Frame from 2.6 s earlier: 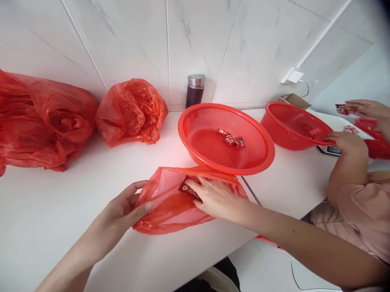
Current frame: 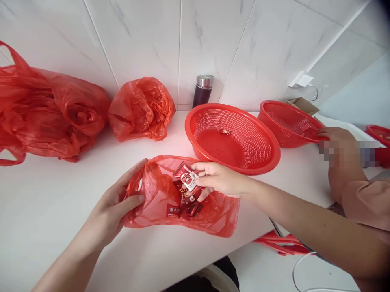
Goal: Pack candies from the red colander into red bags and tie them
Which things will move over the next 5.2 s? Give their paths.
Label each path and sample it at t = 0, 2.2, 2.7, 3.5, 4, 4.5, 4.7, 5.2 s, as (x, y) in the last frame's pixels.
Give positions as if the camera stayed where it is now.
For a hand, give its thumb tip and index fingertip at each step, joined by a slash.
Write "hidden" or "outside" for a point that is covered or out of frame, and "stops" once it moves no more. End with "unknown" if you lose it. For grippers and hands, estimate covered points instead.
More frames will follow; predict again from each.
red plastic bag: (180, 197) (132, 202) (118, 195) (134, 217) (132, 205) (156, 185) (159, 199) (159, 184)
right hand: (194, 181)/(182, 170) (265, 145)/(241, 151) (284, 127)/(258, 136) (120, 89)/(70, 30) (147, 132)/(150, 124) (156, 137)/(147, 134) (152, 150)/(146, 160) (175, 172)/(187, 171)

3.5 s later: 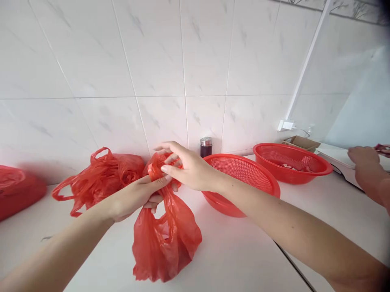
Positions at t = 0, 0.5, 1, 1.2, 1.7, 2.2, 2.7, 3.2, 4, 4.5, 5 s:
red plastic bag: (165, 231) (163, 221) (176, 216) (179, 223) (178, 221) (177, 229) (171, 230) (171, 227) (181, 227) (179, 221) (182, 223)
left hand: (173, 175)/(167, 191) (166, 176)/(158, 196) (158, 204)/(168, 204) (165, 198)/(174, 192) (152, 201)/(156, 210) (164, 208)/(164, 213) (161, 205)/(161, 209) (146, 197)/(148, 205) (180, 229)/(170, 201) (182, 235)/(178, 232) (183, 222)/(188, 224)
right hand: (163, 171)/(153, 158) (171, 186)/(172, 181) (175, 187)/(170, 186) (173, 195)/(169, 202) (188, 214)/(198, 214) (198, 222)/(196, 219) (191, 228)/(195, 233) (204, 228)/(210, 243) (172, 199)/(182, 203) (165, 195)/(178, 198) (164, 194)/(169, 181)

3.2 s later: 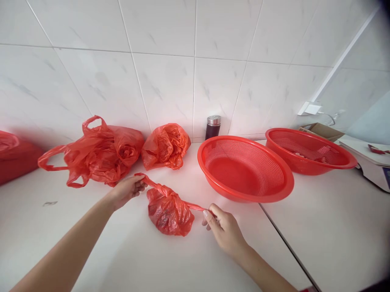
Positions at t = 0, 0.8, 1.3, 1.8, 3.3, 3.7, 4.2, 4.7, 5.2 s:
red plastic bag: (170, 211) (182, 222) (181, 220) (184, 224) (175, 208) (172, 220) (81, 253) outside outside
left hand: (145, 174)/(147, 182) (180, 211)/(170, 181) (181, 218)/(177, 213) (184, 204)/(189, 206) (151, 195)/(158, 192) (180, 212)/(179, 217) (95, 227)/(102, 230) outside (119, 202)/(121, 197)
right hand: (205, 211)/(210, 225) (172, 179)/(184, 185) (164, 176)/(179, 181) (162, 174)/(169, 160) (189, 186)/(193, 200) (187, 190)/(192, 201) (177, 206)/(174, 206) (173, 211)/(172, 215) (173, 213)/(170, 217)

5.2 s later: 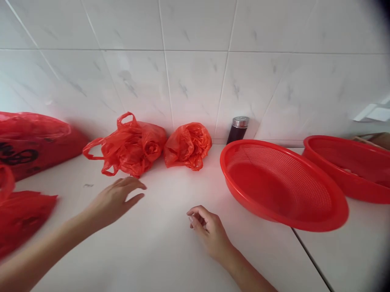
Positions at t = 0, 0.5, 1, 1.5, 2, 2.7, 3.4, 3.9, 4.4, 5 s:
red plastic bag: hidden hidden hidden hidden hidden (187, 147) (174, 146) (190, 173) (218, 191) (208, 227)
red plastic colander: (283, 185) (283, 185) (283, 185) (345, 170) outside stops
red plastic colander: (350, 168) (350, 168) (380, 165) outside (305, 197) (304, 180) stops
left hand: (142, 195)/(144, 190) (218, 183)/(218, 179) (221, 184)/(214, 173) (265, 179)/(266, 175) (213, 168)/(212, 165) (190, 156)/(190, 156) (156, 135)/(163, 135) (168, 153)/(177, 153) (179, 172)/(172, 174) (184, 166)/(186, 172)
right hand: (191, 217)/(188, 220) (256, 213)/(249, 184) (359, 186)/(382, 191) outside (365, 246)/(365, 232) (286, 236)/(283, 225) unknown

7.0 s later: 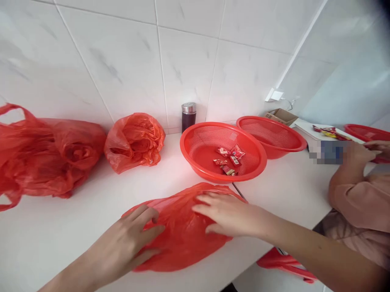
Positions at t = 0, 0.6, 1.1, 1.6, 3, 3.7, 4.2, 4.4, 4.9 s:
red plastic bag: (180, 230) (201, 216) (203, 217) (196, 212) (191, 223) (191, 222) (188, 218) (188, 218) (188, 222)
red and white patterned candy packet: (220, 162) (218, 159) (204, 172) (197, 206) stops
red and gold candy packet: (229, 170) (229, 170) (228, 170) (228, 169) (189, 219) stops
maroon candy packet with white print: hidden hidden hidden hidden (221, 169) (190, 200) (182, 207) stops
red snack packet with black lettering: (237, 152) (237, 152) (237, 152) (237, 152) (237, 152) (234, 155) (232, 156) (228, 156) (203, 179)
left hand: (155, 240)/(160, 237) (163, 221)/(175, 201) (161, 223)/(169, 207) (165, 206)/(170, 188) (155, 216)/(160, 189) (156, 216)/(163, 192) (155, 216)/(158, 189) (152, 217)/(157, 191) (154, 212)/(158, 187)
right hand: (208, 236)/(191, 212) (223, 169)/(215, 160) (206, 172)/(193, 174) (226, 173)/(222, 165) (224, 175)/(216, 172) (212, 166)/(202, 152) (220, 158)/(223, 151) (218, 156)/(219, 156) (195, 171)/(189, 175)

